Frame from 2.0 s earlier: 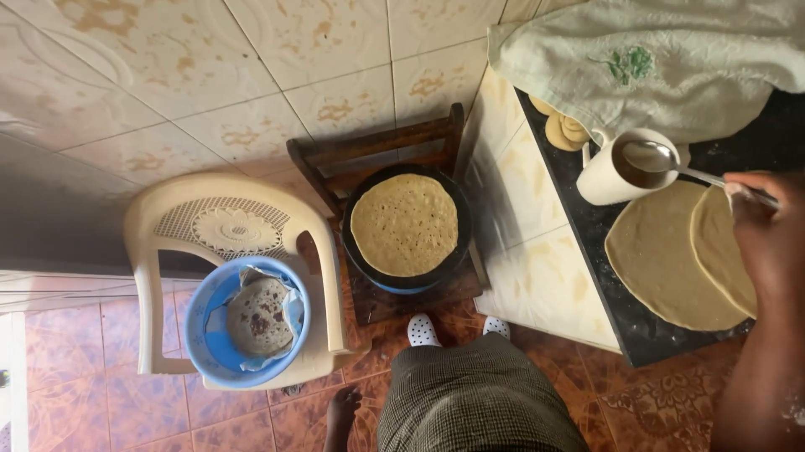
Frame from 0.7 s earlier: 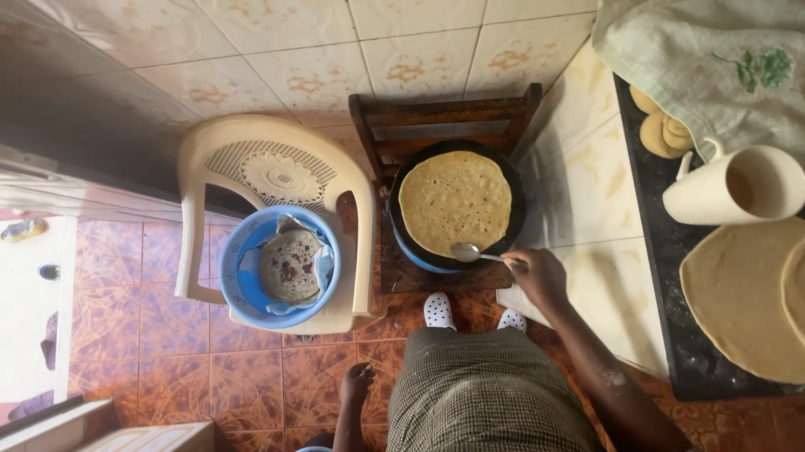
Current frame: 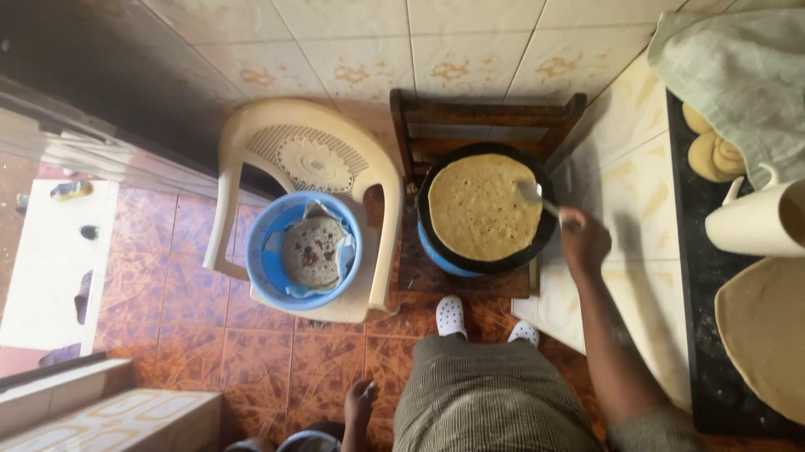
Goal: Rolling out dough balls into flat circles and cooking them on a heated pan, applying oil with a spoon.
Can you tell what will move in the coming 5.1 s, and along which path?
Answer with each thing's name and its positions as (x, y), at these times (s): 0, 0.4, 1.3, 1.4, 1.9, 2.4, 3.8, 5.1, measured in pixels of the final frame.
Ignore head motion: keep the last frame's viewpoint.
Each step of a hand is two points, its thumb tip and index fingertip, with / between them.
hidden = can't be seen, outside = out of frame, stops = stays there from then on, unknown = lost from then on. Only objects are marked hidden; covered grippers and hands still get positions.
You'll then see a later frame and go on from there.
metal spoon: (545, 203) (517, 173) (510, 217) (509, 222) (505, 246) (512, 255) (529, 258) (650, 369)
lightly browned chapati: (484, 207) (484, 207) (487, 162) (491, 167) (483, 203) (483, 203) (483, 203) hidden
dark-spotted cooked chapati: (313, 251) (313, 251) (313, 251) (313, 251) (313, 251) (313, 251) (309, 245) (494, 207)
left hand: (374, 384)/(376, 384) (383, 384)/(383, 383) (376, 385)/(380, 385) (378, 382)/(382, 382) (385, 357)/(389, 356) (386, 349)/(390, 350) (315, 266)/(309, 271) (522, 229)/(525, 220)
right hand: (561, 222)/(557, 216) (538, 192)/(535, 184) (540, 175)/(564, 198) (533, 188)/(552, 201) (530, 251)/(534, 259) (532, 262)/(538, 281) (539, 286)/(533, 292) (663, 406)/(641, 414)

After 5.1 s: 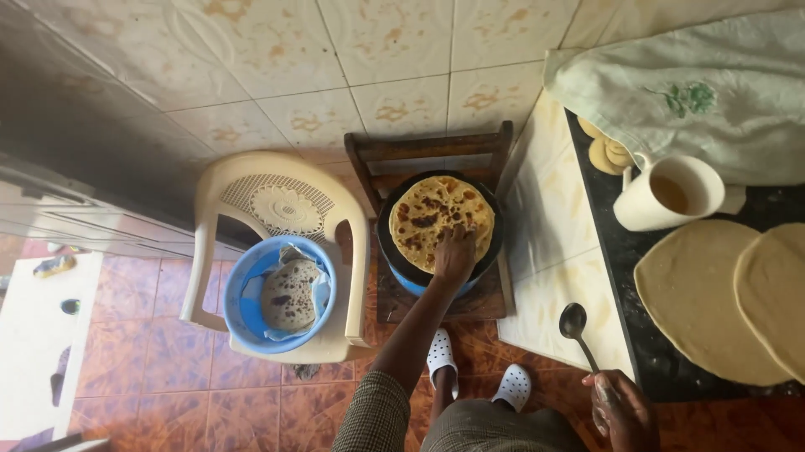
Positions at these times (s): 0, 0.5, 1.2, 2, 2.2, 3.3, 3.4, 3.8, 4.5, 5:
metal spoon: (584, 345) (594, 346) (679, 317) (709, 216) (720, 211) (706, 201) (700, 208) (701, 201) (711, 249) (511, 233)
left hand: (469, 240)/(471, 232) (470, 239)/(445, 200) (460, 236)/(464, 207) (450, 236)/(457, 203) (470, 226)/(449, 205) (479, 219)/(442, 199) (482, 224)/(451, 195) (469, 225)/(440, 196) (440, 233)/(449, 205) (441, 228)/(451, 200)
right hand: (598, 378)/(583, 390) (615, 379)/(597, 391) (704, 374)/(694, 343) (723, 206)/(712, 206) (732, 213)/(722, 198) (719, 200)/(709, 190) (718, 201)/(705, 190) (736, 204)/(718, 194) (739, 261)/(716, 259) (532, 236)/(528, 241)

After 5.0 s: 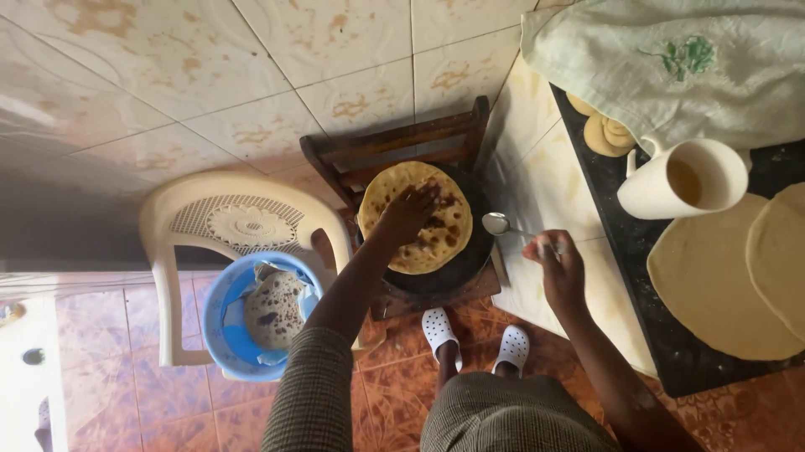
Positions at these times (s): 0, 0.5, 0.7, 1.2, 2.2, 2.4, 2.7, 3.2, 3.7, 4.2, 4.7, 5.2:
metal spoon: (518, 231) (473, 225) (428, 243) (461, 246) (532, 252) (536, 251) (531, 246) (530, 241) (514, 225) (497, 202) (480, 216) (463, 230)
lightly browned chapati: hidden hidden (410, 205) hidden hidden hidden hidden hidden hidden hidden (406, 206) (440, 216)
dark-spotted cooked chapati: (415, 217) (410, 211) (385, 216) (421, 215) (429, 217) (420, 213) (415, 213) (423, 210) (431, 212) (419, 208) (389, 229) (399, 225)
left hand: (432, 220)/(438, 189) (426, 206)/(426, 187) (377, 224)/(413, 200) (457, 201)/(438, 192) (455, 220)/(445, 204) (437, 222)/(431, 195) (445, 213)/(445, 203) (446, 220)/(447, 208) (452, 233)/(457, 207) (441, 224)/(427, 189) (394, 224)/(408, 220) (423, 223)/(420, 217)
right hand: (544, 234)/(538, 237) (489, 227)/(474, 226) (427, 275)/(424, 269) (491, 246)/(486, 240) (590, 264)/(559, 260) (598, 264)/(565, 259) (593, 255)/(563, 252) (593, 249)/(563, 246) (558, 227)/(546, 234) (528, 202)/(516, 206) (457, 258)/(443, 244) (488, 250)/(475, 240)

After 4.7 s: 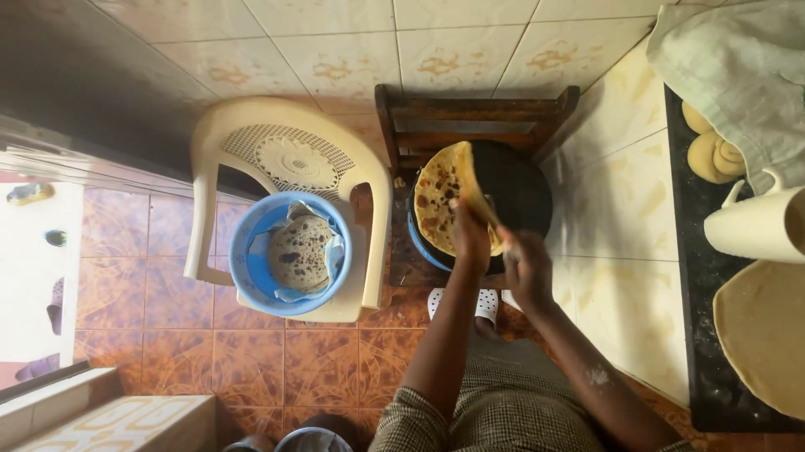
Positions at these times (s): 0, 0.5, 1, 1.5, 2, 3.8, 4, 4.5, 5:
metal spoon: (545, 209) (525, 219) (540, 217) (510, 224) (397, 314) outside outside outside hidden
lightly browned chapati: (470, 182) (499, 200) (503, 201) (487, 189) (400, 255) hidden hidden (305, 251) (305, 251)
left hand: (453, 197)/(463, 197) (475, 203)/(472, 197) (475, 205)/(473, 199) (470, 198)/(460, 182) (386, 281)/(398, 272) (660, 431)/(635, 417) outside outside outside
right hand: (513, 245)/(502, 228) (547, 244)/(535, 232) (564, 216)/(546, 211) (527, 232)/(514, 223) (424, 353)/(413, 336) outside outside outside outside

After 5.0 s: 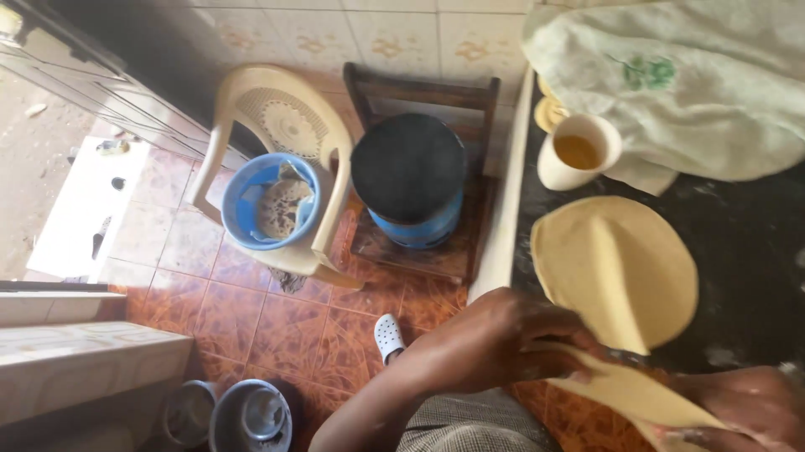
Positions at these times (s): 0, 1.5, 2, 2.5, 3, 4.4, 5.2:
large flat dough circle: (635, 395) (402, 162) (399, 159) (403, 159) (405, 167) stops
creased flat dough circle: (614, 272) (614, 272) (614, 272) (614, 272) (614, 272) (623, 261) (628, 265)
left hand: (584, 372)/(599, 357) (400, 180)/(393, 149) (390, 161)/(387, 142) (389, 164)/(380, 135) (387, 196)/(373, 158) (559, 211)/(550, 208) (668, 268)/(664, 257)
right hand: (772, 402)/(732, 362) (369, 143)/(377, 136) (361, 135)/(373, 126) (372, 127)/(384, 122) (363, 197)/(366, 174) (637, 333)/(645, 292) outside

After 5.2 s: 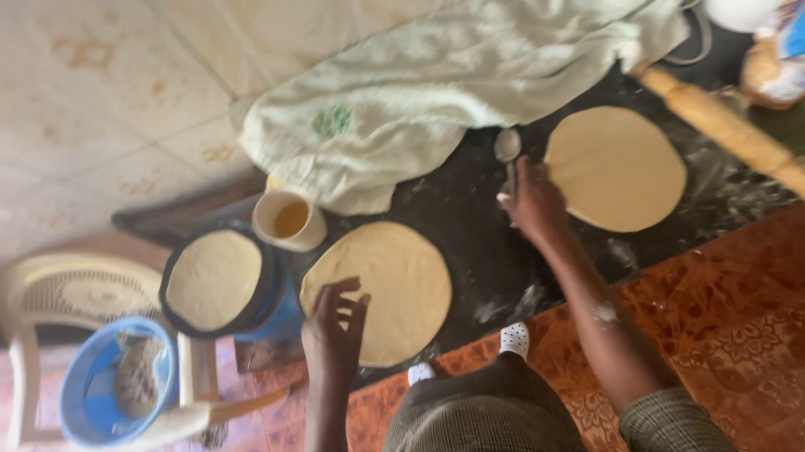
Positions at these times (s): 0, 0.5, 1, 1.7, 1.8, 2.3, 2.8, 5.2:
metal spoon: (509, 166) (715, 148) (754, 100) (757, 117) (758, 120) (758, 120) (758, 120) hidden
smaller flat dough circle: (615, 168) (615, 168) (601, 177) (703, 101) (669, 131) (580, 206) (605, 190) (435, 145)
wooden rolling pin: (727, 128) (727, 128) (727, 128) (727, 128) (727, 128) (727, 128) (613, 216) hidden
left hand: (363, 297)/(358, 289) (523, 221)/(512, 207) (585, 122)/(576, 101) (700, 77)/(710, 59) (629, 110)/(637, 107) (593, 269)/(590, 223) (564, 255)/(535, 209) (380, 170)/(366, 166)
right hand: (500, 198)/(519, 168) (715, 155)/(706, 133) (775, 115)/(778, 96) (764, 111)/(760, 98) (699, 165)/(707, 159) (706, 181)/(729, 150) (705, 219)/(699, 195) (474, 119)/(474, 99)

